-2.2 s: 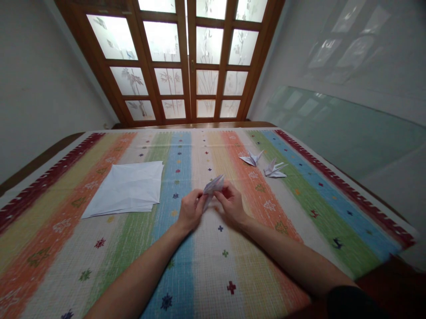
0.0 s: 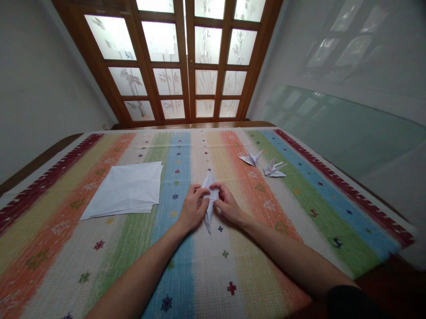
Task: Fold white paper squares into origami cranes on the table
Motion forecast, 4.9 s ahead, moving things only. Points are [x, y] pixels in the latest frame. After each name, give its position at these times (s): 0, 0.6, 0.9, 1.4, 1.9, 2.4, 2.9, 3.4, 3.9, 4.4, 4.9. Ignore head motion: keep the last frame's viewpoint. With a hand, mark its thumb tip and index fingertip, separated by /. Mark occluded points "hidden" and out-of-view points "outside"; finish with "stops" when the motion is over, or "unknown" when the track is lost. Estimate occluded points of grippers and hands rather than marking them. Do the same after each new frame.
white origami paper (crane / creased square): [210, 198] [209, 194] [210, 193] [212, 195] [209, 190] [205, 192] [205, 191] [212, 194] [209, 194] [211, 196] [207, 195]
left hand: [208, 199]/[209, 196] [205, 195]/[198, 190] [211, 202]/[204, 198] [205, 196]/[208, 194] [207, 197]/[205, 193] [203, 191]/[201, 192] [204, 193]/[201, 196] [206, 197]/[208, 194] [204, 193]/[201, 187] [212, 201]/[207, 196] [203, 194]/[205, 183]
right hand: [215, 203]/[211, 189] [212, 191]/[215, 188] [212, 190]/[216, 189] [215, 188]/[219, 185] [213, 191]/[215, 184] [212, 196]/[207, 194] [214, 199]/[215, 189] [216, 191]/[215, 189] [211, 195]/[214, 189] stops

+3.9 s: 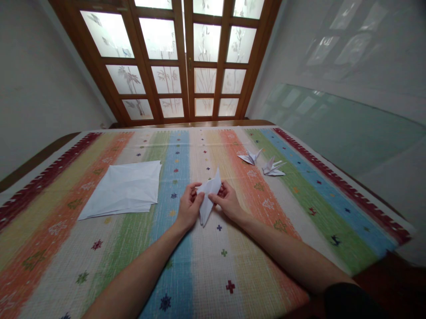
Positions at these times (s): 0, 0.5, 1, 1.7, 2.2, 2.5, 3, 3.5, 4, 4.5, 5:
white origami paper (crane / creased square): [208, 193] [210, 195] [206, 194] [206, 194] [207, 193] [208, 194] [206, 197] [205, 194] [208, 191] [203, 185] [207, 187]
left hand: [202, 192]/[200, 186] [211, 200]/[206, 195] [202, 193]/[204, 182] [206, 195]/[200, 185] [202, 192]/[200, 181] [205, 194]/[203, 184] [203, 198]/[203, 190] [201, 191]/[195, 182] [208, 197]/[205, 190] [212, 204]/[200, 177] [214, 205]/[206, 183]
right hand: [210, 194]/[213, 188] [208, 195]/[212, 191] [209, 197]/[210, 188] [213, 195]/[214, 189] [214, 190]/[217, 180] [214, 190]/[213, 186] [214, 190]/[210, 190] [213, 191]/[214, 182] [214, 187]/[215, 184] [211, 195]/[205, 186] [212, 196]/[206, 193]

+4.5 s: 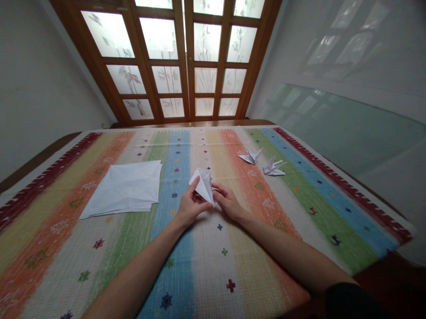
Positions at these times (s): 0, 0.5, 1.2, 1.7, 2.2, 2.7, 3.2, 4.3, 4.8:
white origami paper (crane / creased square): [203, 185] [207, 187] [203, 191] [203, 188] [205, 188] [210, 195] [215, 194] [208, 192] [215, 202]
left hand: [212, 203]/[200, 177] [215, 204]/[207, 183] [194, 184]/[196, 185] [201, 183]/[202, 187] [201, 186]/[201, 188] [195, 192]/[196, 175] [201, 213]/[215, 194] [195, 183]/[187, 177] [216, 207]/[216, 188]
right hand: [211, 195]/[205, 185] [212, 196]/[206, 193] [210, 196]/[212, 197] [212, 196]/[207, 186] [216, 192]/[210, 188] [223, 183]/[222, 187] [223, 183]/[223, 186] [223, 180]/[224, 172] [223, 187]/[224, 171]

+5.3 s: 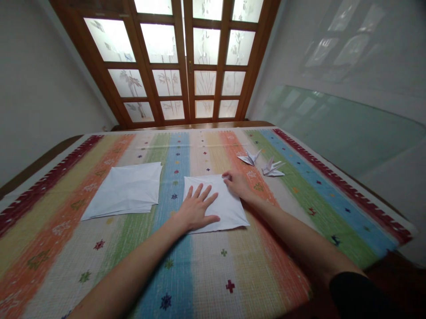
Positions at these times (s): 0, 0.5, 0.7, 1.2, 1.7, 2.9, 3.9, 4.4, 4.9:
white origami paper (crane / creased square): [214, 202] [212, 204] [208, 204] [211, 203] [213, 203] [128, 176] [124, 188] stops
white origami crane: [272, 169] [272, 169] [272, 169] [272, 169] [272, 169] [272, 169] [263, 166] [212, 181] [203, 186]
left hand: [219, 220]/[217, 195] [209, 207]/[202, 186] [205, 201]/[198, 181] [207, 234]/[205, 200] [206, 233]/[206, 217] [126, 198]/[132, 195] [155, 182]/[151, 175] [213, 194]/[206, 180] [206, 192]/[201, 187]
right hand: [226, 180]/[222, 177] [209, 207]/[210, 187] [213, 223]/[210, 198] [210, 207]/[211, 184] [222, 180]/[219, 171] [244, 173]/[242, 167] [263, 165]/[265, 166] [219, 182]/[218, 183] [208, 193]/[208, 189]

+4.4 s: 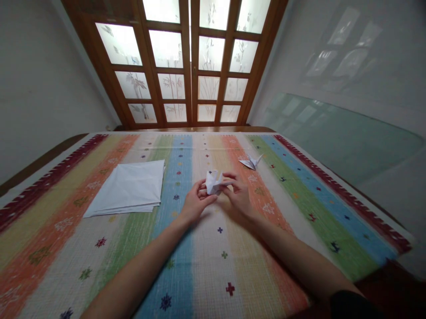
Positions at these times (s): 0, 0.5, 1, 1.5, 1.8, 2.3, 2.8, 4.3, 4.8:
white origami crane: [214, 183] [206, 187] [208, 190] [207, 195] [204, 197] [205, 197] [208, 193] [212, 190] [216, 187]
left hand: [215, 195]/[208, 182] [208, 193]/[203, 188] [205, 195]/[205, 189] [205, 191]/[204, 193] [202, 189]/[201, 192] [199, 187]/[198, 181] [205, 192]/[200, 189] [208, 200]/[211, 194] [210, 201]/[207, 196]
right hand: [221, 184]/[220, 185] [209, 195]/[210, 191] [209, 197]/[207, 194] [211, 199]/[205, 199] [211, 201]/[205, 202] [210, 200]/[205, 199] [209, 201]/[208, 197] [216, 190]/[216, 194] [224, 183]/[224, 188]

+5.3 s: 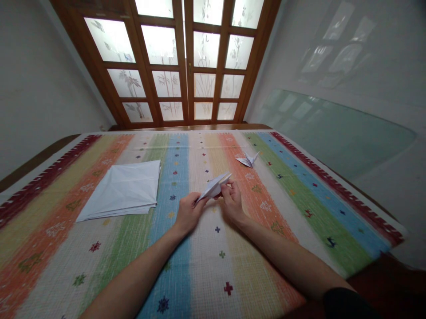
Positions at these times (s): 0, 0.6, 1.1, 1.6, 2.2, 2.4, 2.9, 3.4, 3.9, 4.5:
white origami crane: [213, 188] [209, 186] [208, 186] [207, 191] [205, 198] [205, 196] [206, 197] [205, 199] [208, 195] [206, 195]
left hand: [207, 197]/[205, 205] [207, 200]/[208, 192] [207, 197]/[203, 194] [202, 198]/[200, 182] [204, 197]/[196, 198] [204, 196]/[194, 192] [206, 197]/[196, 198] [203, 201]/[194, 204] [203, 195]/[194, 193] [202, 196]/[201, 193]
right hand: [222, 185]/[223, 185] [208, 195]/[211, 195] [210, 196]/[211, 196] [212, 194]/[216, 182] [209, 197]/[206, 195] [206, 201]/[211, 195] [210, 195]/[215, 194] [208, 202]/[216, 201] [212, 192]/[216, 190] [210, 194]/[210, 191]

